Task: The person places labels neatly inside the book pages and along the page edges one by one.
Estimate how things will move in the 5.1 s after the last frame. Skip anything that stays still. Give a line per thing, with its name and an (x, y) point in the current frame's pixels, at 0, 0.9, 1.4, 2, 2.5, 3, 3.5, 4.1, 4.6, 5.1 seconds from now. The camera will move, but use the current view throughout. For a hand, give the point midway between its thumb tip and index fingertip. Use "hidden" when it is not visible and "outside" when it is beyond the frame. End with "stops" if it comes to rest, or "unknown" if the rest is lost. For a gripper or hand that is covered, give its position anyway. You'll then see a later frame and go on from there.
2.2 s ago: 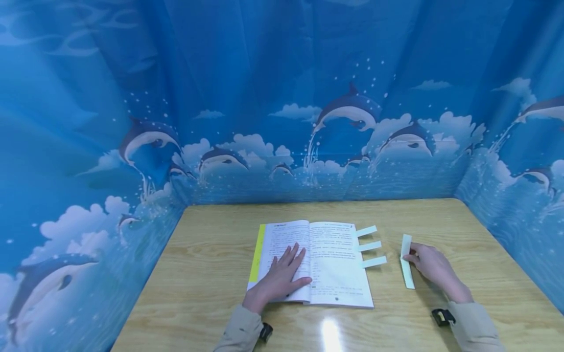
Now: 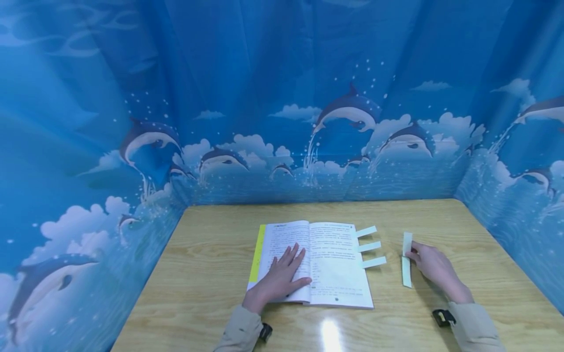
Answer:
pale green sticky label: (407, 244) (404, 238) (399, 243) (396, 242) (390, 257) (382, 259) (374, 270) (368, 284) stops
right hand: (407, 253) (402, 246) (392, 244) (392, 235) (381, 246) (374, 256) (364, 264) (361, 280) stops

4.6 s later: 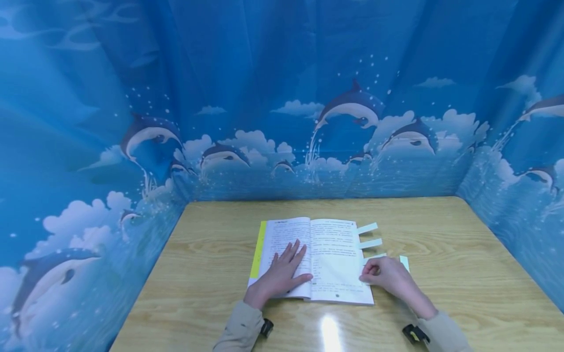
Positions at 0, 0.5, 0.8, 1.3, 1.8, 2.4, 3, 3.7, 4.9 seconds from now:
right hand: (362, 279) (364, 279) (366, 281) (377, 277) (385, 267) (391, 258) (391, 259) (323, 274) (308, 277)

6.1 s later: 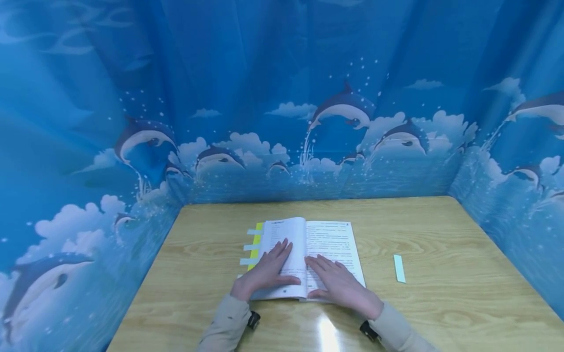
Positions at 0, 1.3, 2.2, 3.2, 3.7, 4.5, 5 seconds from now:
pale green label pad: (399, 269) (399, 269) (399, 267) (398, 267) (389, 265) stops
right hand: (307, 277) (397, 274) (399, 267) (397, 261) (390, 258) stops

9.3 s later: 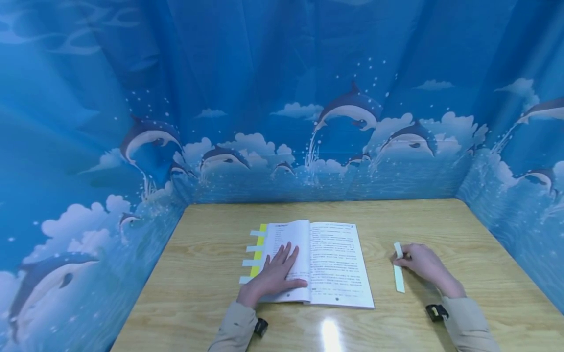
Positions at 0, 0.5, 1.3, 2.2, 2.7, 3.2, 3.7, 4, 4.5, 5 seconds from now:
pale green sticky label: (398, 252) (399, 246) (398, 246) (374, 230) (362, 231) (361, 232) (361, 234) (363, 235) stops
right hand: (393, 263) (392, 258) (389, 249) (364, 229) (354, 230) (356, 232) (355, 232) (361, 230) (373, 227) (388, 254)

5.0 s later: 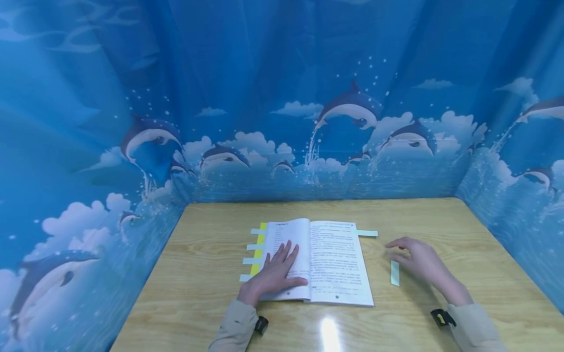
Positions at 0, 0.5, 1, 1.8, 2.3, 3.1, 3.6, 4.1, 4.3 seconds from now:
right hand: (387, 252) (391, 274) (391, 269) (388, 261) (388, 259) (384, 260) (390, 260) stops

